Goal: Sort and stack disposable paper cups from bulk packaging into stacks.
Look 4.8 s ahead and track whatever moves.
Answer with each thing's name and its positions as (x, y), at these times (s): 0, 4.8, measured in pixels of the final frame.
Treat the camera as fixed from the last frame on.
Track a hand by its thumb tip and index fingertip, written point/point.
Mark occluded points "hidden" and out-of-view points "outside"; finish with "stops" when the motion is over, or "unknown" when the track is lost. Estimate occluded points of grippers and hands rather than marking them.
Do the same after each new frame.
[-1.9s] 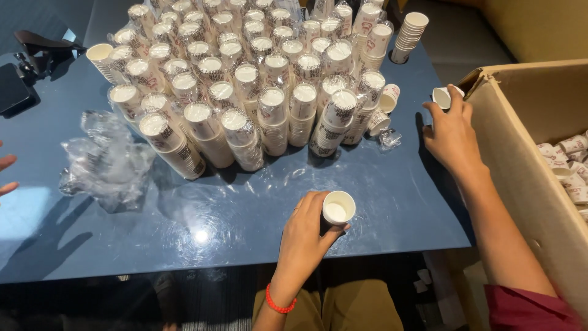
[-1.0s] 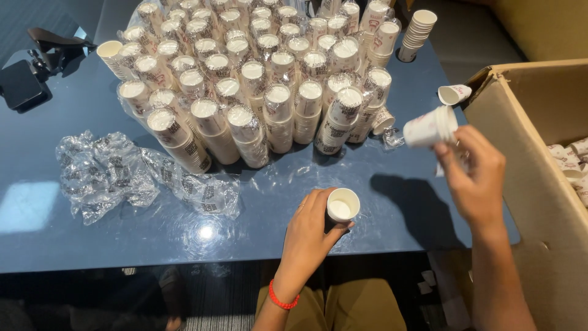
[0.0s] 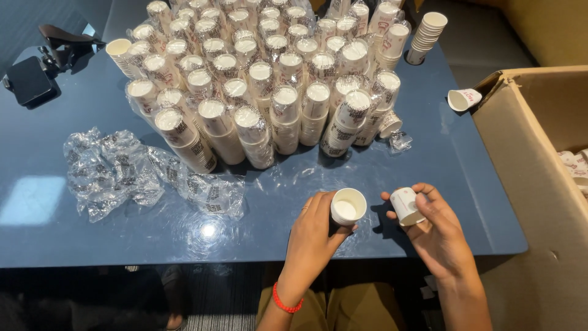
left hand: (358, 227)/(339, 196) (366, 211)/(328, 172)
right hand: (417, 199)/(411, 190) (576, 227)/(580, 216)

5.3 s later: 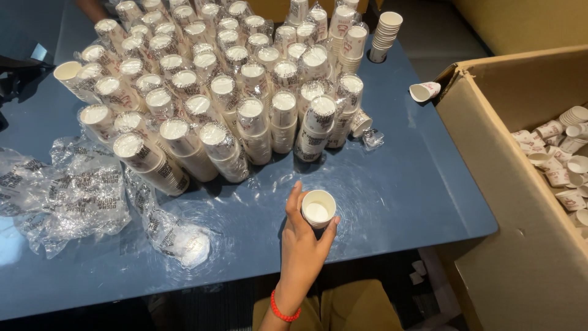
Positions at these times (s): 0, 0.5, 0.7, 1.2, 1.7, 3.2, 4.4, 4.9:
short stack of printed paper cups: hidden (387, 130) (388, 126) (388, 126) (388, 126) (325, 195) hidden hidden
few nested white paper cups: hidden (418, 164) (418, 161) (418, 161) (345, 198) hidden hidden hidden
double-rimmed paper cup with red print: hidden hidden (423, 129) (423, 129) (423, 129) (423, 129) (411, 170) (407, 180)
white paper cup with red HOT print: hidden (406, 110) (388, 96) stops
left hand: (337, 219)/(294, 183) (333, 217)/(290, 180) (333, 220)/(291, 181) (335, 219)/(294, 180) (335, 225)/(302, 180) (336, 223)/(317, 191) (341, 223)/(301, 177) (338, 221)/(299, 177)
right hand: (542, 129)/(546, 117) (403, 139)/(407, 113) (417, 100)/(418, 73) (410, 179)/(417, 155) (341, 217)/(340, 180) (334, 225)/(309, 197) (420, 180)/(421, 169) (422, 195)/(424, 185)

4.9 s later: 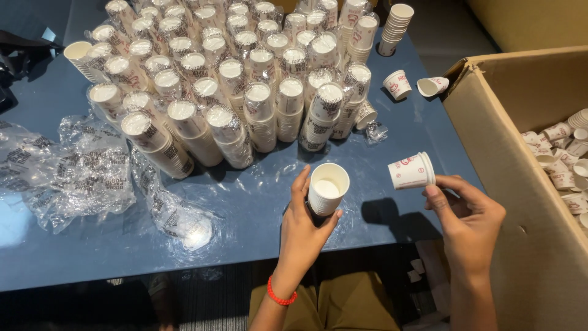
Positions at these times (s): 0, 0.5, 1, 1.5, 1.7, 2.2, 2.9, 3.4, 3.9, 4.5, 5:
tall stack of white paper cups: (326, 190) (330, 195) (346, 237) (371, 193) (367, 196) (349, 295) (343, 283) (341, 283) (349, 281) (350, 267) (350, 230)
double-rimmed paper cup with red print: (412, 171) (332, 188) hidden hidden hidden hidden hidden hidden hidden hidden hidden
clear plastic sleeve with black print: (175, 211) (175, 211) (175, 211) (175, 211) (175, 211) (264, 215) (291, 195) (296, 199) (319, 201) (328, 220) (356, 248)
left hand: (341, 211)/(304, 166) (340, 212)/(320, 175) (332, 219)/(333, 192) (228, 239)/(221, 229) (196, 250)/(193, 238) (281, 254)/(284, 240) (335, 270)/(344, 254) (319, 281)/(345, 266) (338, 278)/(351, 269) (365, 300)/(373, 298) (392, 323)/(405, 311)
right hand: (426, 187)/(428, 177) (350, 208)/(332, 188) (342, 261)/(330, 199) (386, 203)/(366, 167) (370, 207)/(360, 169) (379, 310)/(357, 292) (337, 310)/(345, 279) (347, 318)/(352, 249) (346, 289)/(360, 257) (355, 281)/(366, 260) (358, 249)/(376, 243)

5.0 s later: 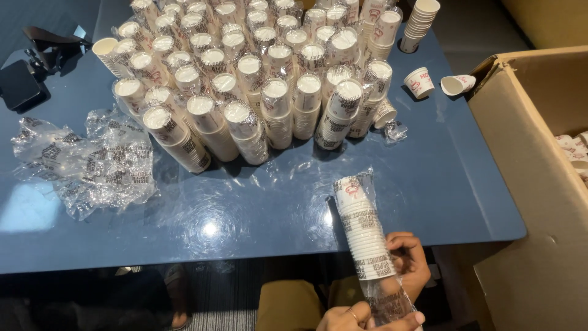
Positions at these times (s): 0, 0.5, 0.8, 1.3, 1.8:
tall stack of white paper cups: (364, 230) (345, 239) (352, 249) (308, 234) (321, 237)
clear plastic sleeve with black print: (369, 248) (356, 247) (369, 250) (312, 233) (321, 238)
left hand: (403, 326)/(418, 316) (368, 277)/(379, 268) (373, 266)/(370, 260) (358, 258)/(363, 250) (338, 265)/(361, 287)
right hand: (372, 249)/(390, 244) (387, 261)/(385, 241) (408, 270)/(413, 261) (348, 255)/(341, 243) (366, 244)/(380, 222)

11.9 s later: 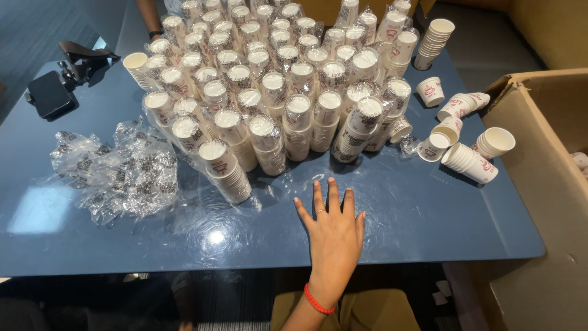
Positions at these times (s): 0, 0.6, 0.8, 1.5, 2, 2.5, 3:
short stack of printed paper cups: hidden (488, 165) (450, 166) (403, 179) (367, 219) (354, 216) (353, 219)
white paper cup with red HOT print: hidden (498, 192) (469, 188) (469, 188) (469, 188) (453, 182) (383, 210)
squashed paper cup with red HOT print: hidden (528, 221) (554, 214) stops
left hand: (362, 213)/(346, 191) (361, 213)/(346, 191) (359, 214)/(344, 191) (359, 214)/(344, 192) (371, 238)/(355, 196) (370, 234)/(349, 198) (364, 239)/(352, 203)

